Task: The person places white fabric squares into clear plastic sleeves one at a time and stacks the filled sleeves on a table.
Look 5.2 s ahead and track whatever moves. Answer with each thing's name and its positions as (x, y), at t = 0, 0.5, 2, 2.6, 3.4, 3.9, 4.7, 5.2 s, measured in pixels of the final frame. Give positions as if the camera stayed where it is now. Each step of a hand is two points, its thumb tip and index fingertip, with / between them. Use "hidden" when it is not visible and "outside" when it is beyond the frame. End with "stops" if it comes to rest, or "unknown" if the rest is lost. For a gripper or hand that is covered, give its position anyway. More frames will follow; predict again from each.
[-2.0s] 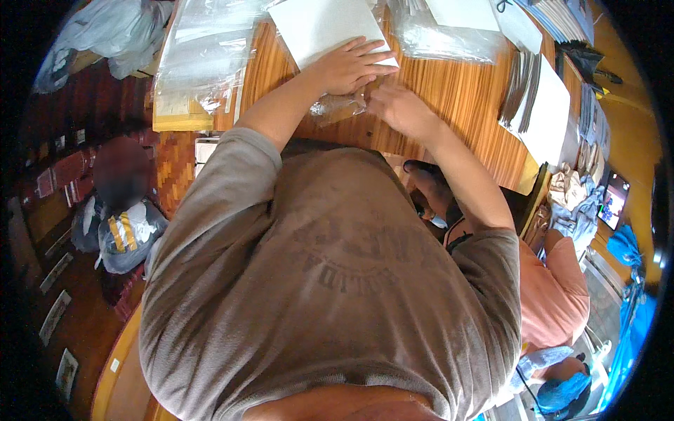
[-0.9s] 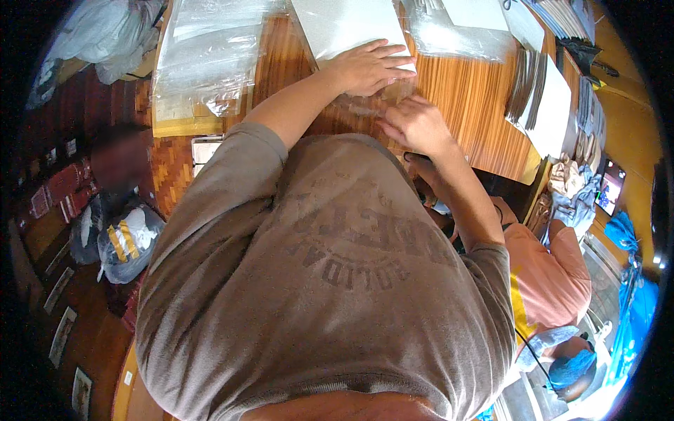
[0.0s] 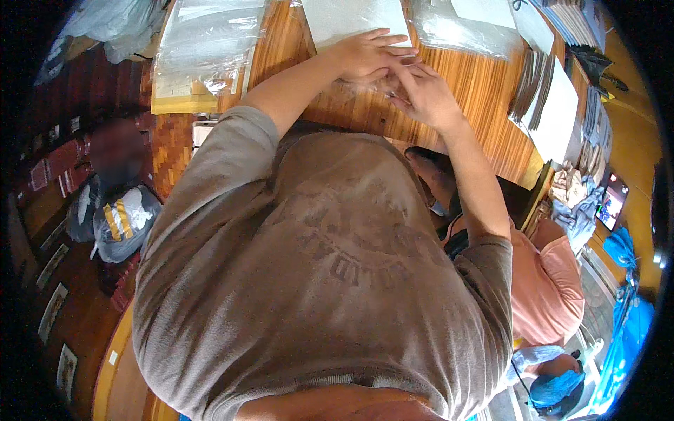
clear plastic sleeve with white square: (357, 26) (364, 48) (364, 52) (334, 14) (328, 18) (321, 24) (323, 20) (331, 18)
left hand: (393, 74)/(415, 60) (355, 122)/(357, 98) (348, 143)/(346, 112) (281, 41)/(279, 35) (331, 22)/outside (368, 49)/(382, 35) (381, 57)/(399, 49) (392, 58)/(409, 51)
right hand: (395, 96)/(387, 68) (414, 108)/(418, 103) (410, 108)/(416, 87) (398, 27)/(407, 30) (343, 82)/(347, 68) (394, 74)/(397, 59) (402, 92)/(393, 77) (395, 84)/(391, 75)

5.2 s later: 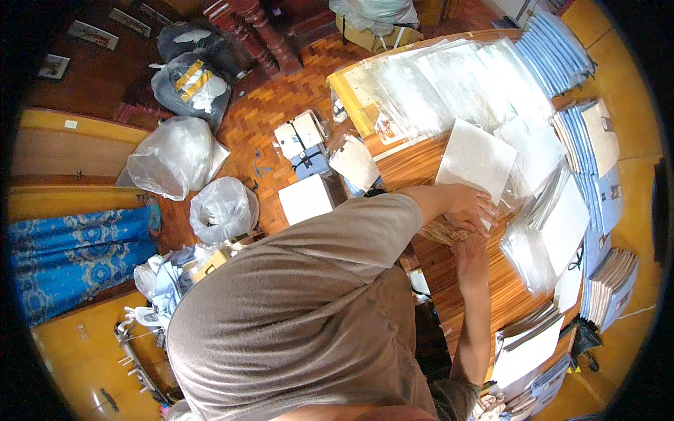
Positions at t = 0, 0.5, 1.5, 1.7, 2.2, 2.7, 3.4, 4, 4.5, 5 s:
clear plastic sleeve with white square: (474, 174) (474, 170) (471, 174) (475, 174) (473, 179) (470, 185) (473, 190) (467, 187) (462, 192) (453, 190)
left hand: (473, 233)/(487, 239) (470, 233)/(487, 231) (467, 233)/(485, 238) (465, 231)/(484, 237) (466, 235)/(485, 243) (432, 245)/(446, 232) (424, 237)/(415, 235) (420, 253)/(436, 237) (409, 236)/(409, 227) (413, 229)/(404, 203)
right hand: (460, 249)/(464, 242) (469, 243)/(471, 229) (438, 249)/(441, 242) (445, 247)/(453, 240) (422, 266)/(420, 250) (461, 268)/(468, 264) (466, 262)/(469, 266) (453, 260)/(470, 245) (470, 257)/(479, 248) (467, 223)/(487, 224)

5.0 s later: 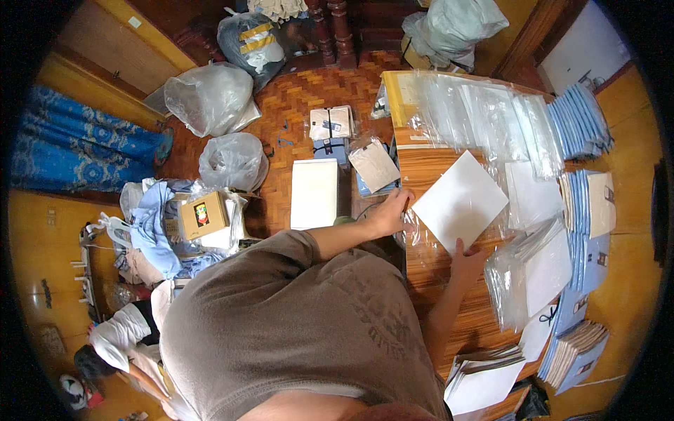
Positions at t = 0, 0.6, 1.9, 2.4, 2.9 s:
left hand: (410, 226)/(410, 200) (390, 211)/(394, 210) (399, 216)/(401, 218) (403, 224)/(403, 223) (404, 216)/(406, 218)
right hand: (460, 241)/(477, 249) (456, 232)/(461, 227) (446, 241)/(450, 234) (441, 242)/(447, 234) (440, 242)/(450, 234)

